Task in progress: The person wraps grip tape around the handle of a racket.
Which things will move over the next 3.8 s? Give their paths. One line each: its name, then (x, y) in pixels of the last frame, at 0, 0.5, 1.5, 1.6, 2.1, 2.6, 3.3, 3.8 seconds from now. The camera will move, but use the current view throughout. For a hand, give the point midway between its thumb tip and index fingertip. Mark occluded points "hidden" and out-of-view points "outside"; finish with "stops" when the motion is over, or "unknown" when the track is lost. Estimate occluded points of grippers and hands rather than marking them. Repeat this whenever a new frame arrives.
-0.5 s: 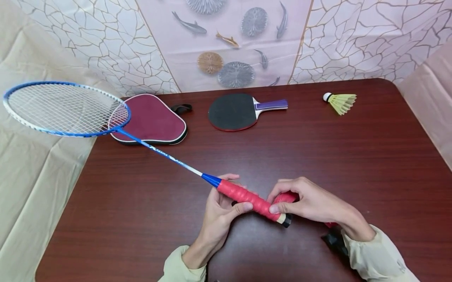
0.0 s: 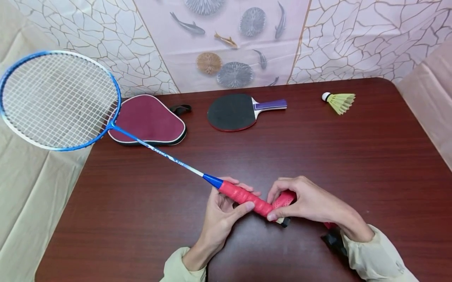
blue and white badminton racket: (145, 144) (138, 147) (146, 137) (145, 139) (142, 140) (155, 126) (148, 129) (150, 139)

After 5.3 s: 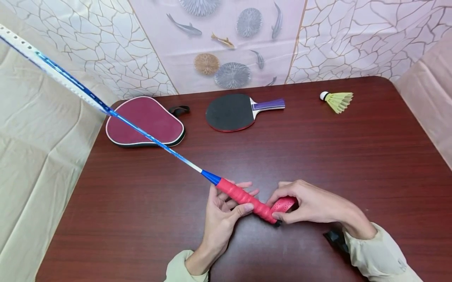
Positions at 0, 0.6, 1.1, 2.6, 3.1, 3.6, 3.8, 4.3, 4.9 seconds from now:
blue and white badminton racket: (145, 135) (139, 142) (128, 146) (131, 146) (129, 146) (144, 138) (141, 138) (136, 138) (145, 129)

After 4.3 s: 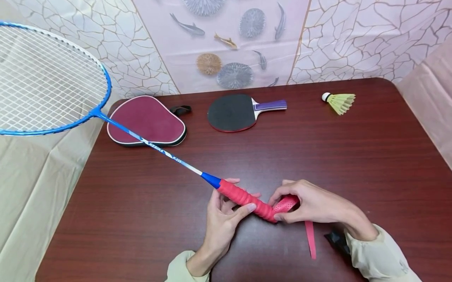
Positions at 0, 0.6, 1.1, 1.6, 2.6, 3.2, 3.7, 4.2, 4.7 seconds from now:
blue and white badminton racket: (138, 138) (147, 128) (140, 132) (132, 147) (143, 127) (135, 138) (151, 119) (149, 131) (138, 134)

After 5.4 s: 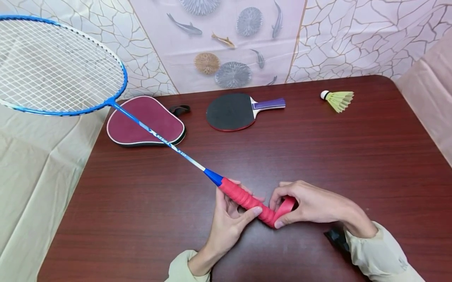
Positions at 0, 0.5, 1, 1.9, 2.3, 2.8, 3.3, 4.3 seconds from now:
blue and white badminton racket: (148, 128) (131, 138) (134, 140) (135, 145) (129, 151) (129, 141) (137, 143) (127, 152)
red grip tape: (266, 214) (265, 208) (265, 209) (264, 210) (263, 207) (262, 209) (263, 206) (261, 205)
right hand: (278, 218) (281, 207) (282, 208) (279, 214) (283, 207) (280, 210) (282, 211) (283, 206)

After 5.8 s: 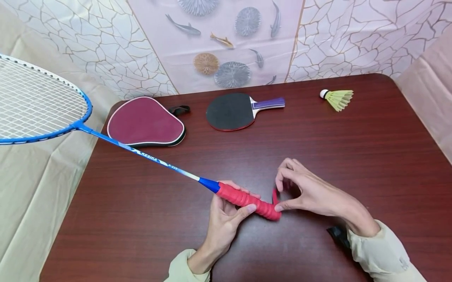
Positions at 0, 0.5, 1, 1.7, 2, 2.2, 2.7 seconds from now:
blue and white badminton racket: (127, 147) (121, 152) (117, 154) (131, 145) (147, 163) (168, 174) (194, 181)
red grip tape: (255, 204) (250, 200) (247, 199) (258, 189) (269, 185) (284, 182) (303, 178)
left hand: (251, 196) (249, 195) (249, 194) (253, 177) (226, 168) (223, 170) (246, 177)
right hand: (282, 202) (279, 205) (280, 203) (293, 193) (307, 187) (323, 180) (342, 173)

